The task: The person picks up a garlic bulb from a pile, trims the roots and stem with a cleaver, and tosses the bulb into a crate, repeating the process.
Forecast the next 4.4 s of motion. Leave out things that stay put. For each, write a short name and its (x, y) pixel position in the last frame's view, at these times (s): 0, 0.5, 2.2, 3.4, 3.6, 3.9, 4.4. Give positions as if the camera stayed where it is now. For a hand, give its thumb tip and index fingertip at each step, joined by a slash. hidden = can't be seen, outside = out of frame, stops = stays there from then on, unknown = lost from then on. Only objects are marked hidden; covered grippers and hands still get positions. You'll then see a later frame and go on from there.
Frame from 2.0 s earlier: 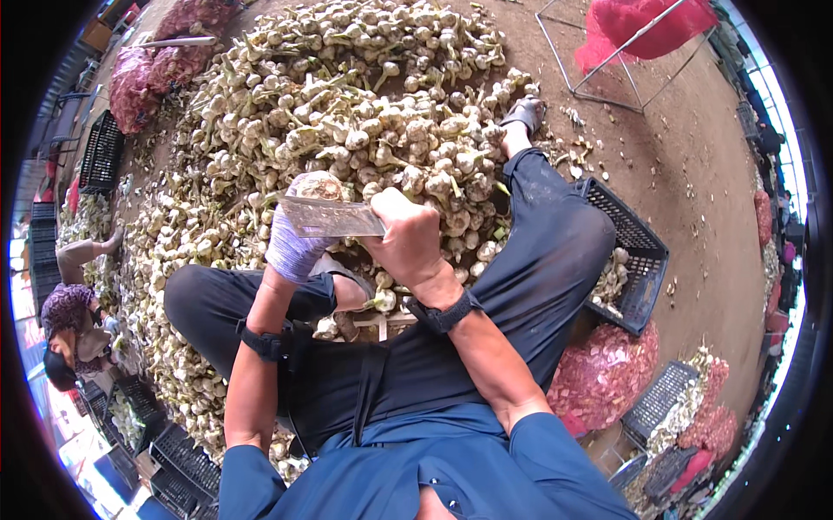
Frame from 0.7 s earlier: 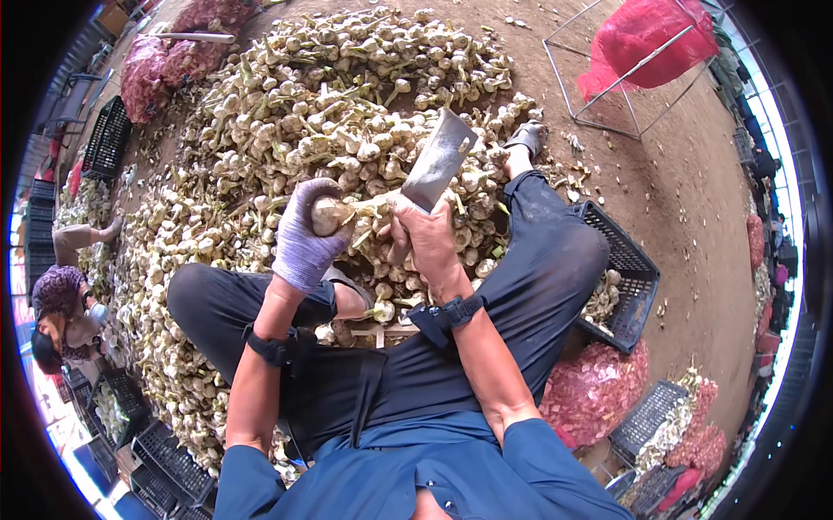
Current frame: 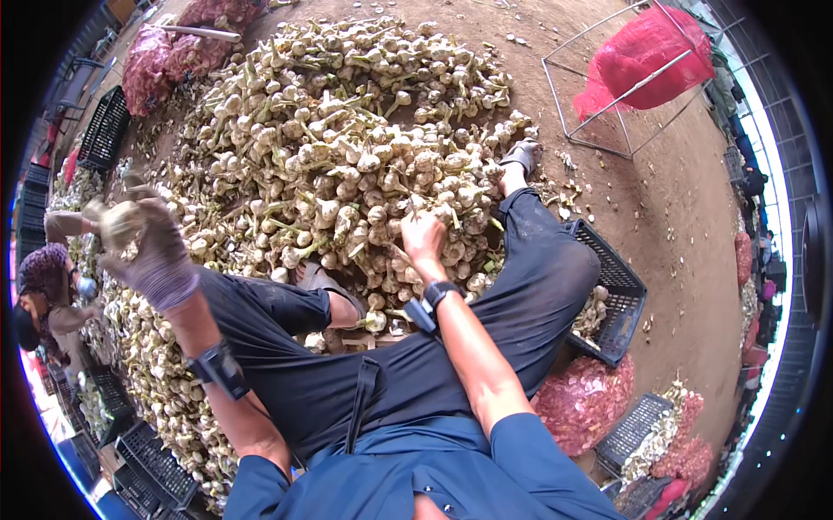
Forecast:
steel cleaver: (413, 205) (396, 157) (343, 237) (442, 175) (442, 169) (378, 198) (446, 202)
garlic bulb: hidden hidden (336, 210) (365, 211) (365, 222) (345, 225) hidden
left hand: (102, 261)/(133, 181) (146, 229)/(168, 183) (360, 239)/(343, 193) (382, 227)/(379, 182) (376, 228)/(375, 208) (361, 224)/(354, 213) (101, 233)/(87, 223)
right hand: (407, 217)/(411, 224) (395, 186)/(404, 186) (356, 227)/(378, 221) (397, 207)/(397, 205) (401, 205)/(397, 209) (383, 227)/(387, 232) (434, 215)/(445, 224)

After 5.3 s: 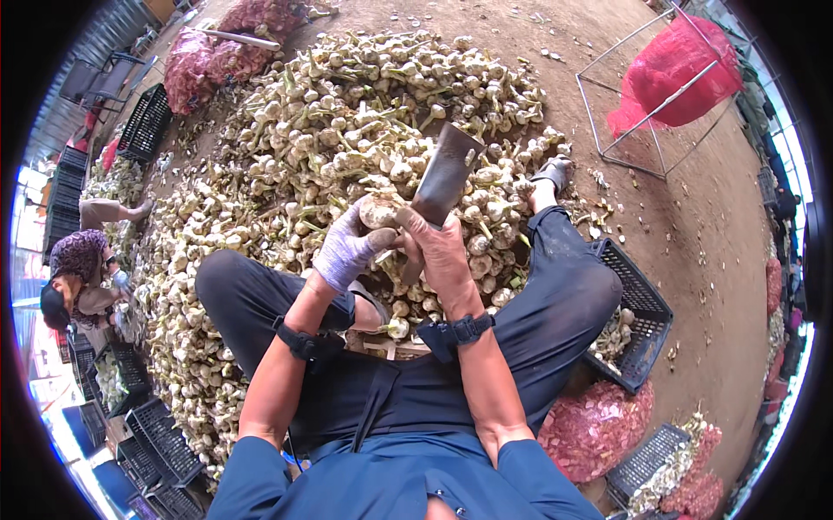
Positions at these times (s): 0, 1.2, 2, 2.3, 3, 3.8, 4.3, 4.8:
steel cleaver: (444, 177) (393, 246) (382, 232) (382, 237) (381, 249) (460, 191) (407, 227) (405, 201)
garlic bulb: (380, 211) (375, 227) (360, 213) (378, 227) (371, 224) (364, 229) (330, 234) hidden
left hand: (394, 233)/(393, 203) (392, 248)/(381, 216) (387, 238)/(363, 201) (408, 244)/(378, 203) (393, 262)/(388, 225) (378, 232)/(379, 212) (340, 216)/(337, 201) (142, 254)/(171, 201)
right hand: (407, 214)/(410, 228) (399, 233)/(416, 236) (393, 239)/(409, 233) (435, 242)/(437, 247) (397, 237)/(409, 232) (415, 223)/(416, 231) (401, 252)/(407, 257) (401, 177)/(419, 172)

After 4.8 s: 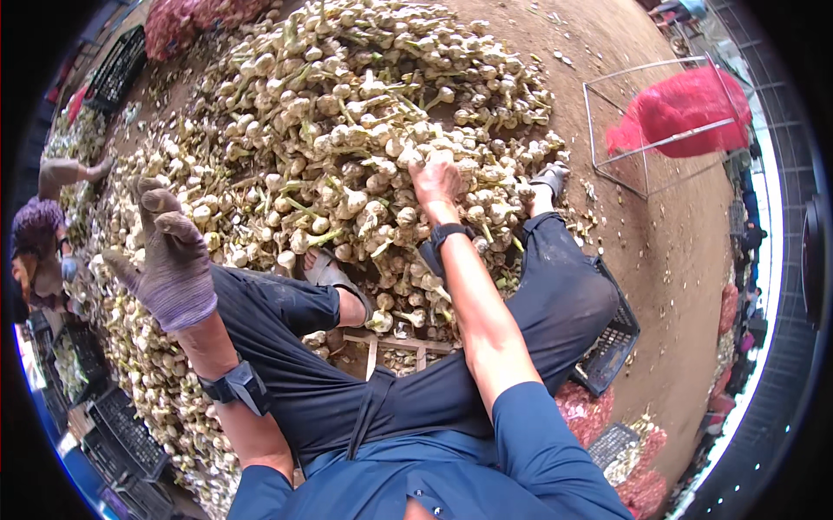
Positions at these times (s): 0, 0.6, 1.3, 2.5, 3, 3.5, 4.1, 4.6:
steel cleaver: (423, 196) (436, 156) (433, 228) (458, 214) (498, 206) (408, 232) (435, 191) (469, 142)
garlic bulb: hidden (383, 187) (411, 217) (406, 217) (380, 226) (377, 232) hidden hidden
left hand: (105, 256)/(143, 181) (348, 232)/(328, 168) (437, 250)/(420, 201) (426, 248)/(412, 189) (407, 231)/(396, 206) (389, 215)/(388, 214) (164, 212)/(208, 157) (407, 230)/(383, 171)
right hand: (411, 163)/(430, 161) (405, 178)/(400, 187) (440, 244)/(458, 241) (421, 241)/(416, 251) (451, 237)/(448, 238) (410, 257)/(414, 259) (458, 167)/(476, 170) (435, 175)/(434, 179)

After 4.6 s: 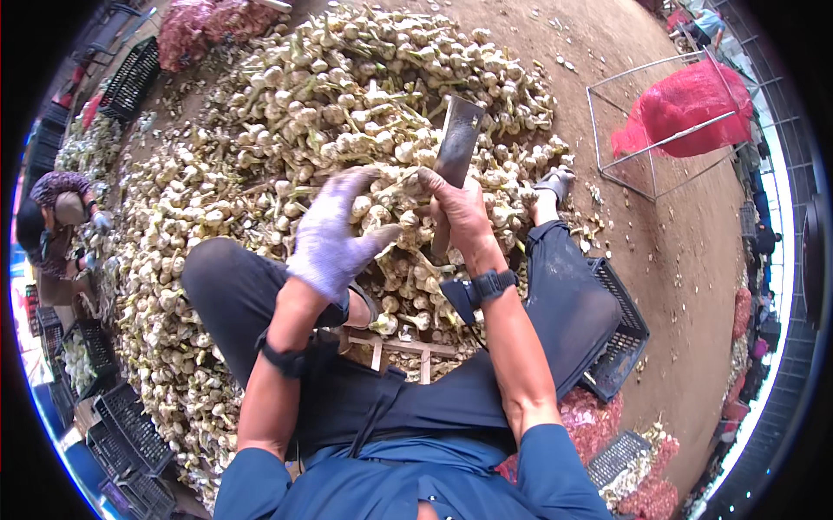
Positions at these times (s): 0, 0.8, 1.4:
steel cleaver: (457, 144) (397, 246) (465, 203)
garlic bulb: (414, 183) (395, 218) (415, 235)
left hand: (395, 226)/(372, 172) (411, 255)/(396, 200) (434, 253)/(426, 223)
right hand: (425, 177)/(425, 181) (419, 243)/(433, 241) (436, 232)/(437, 233)

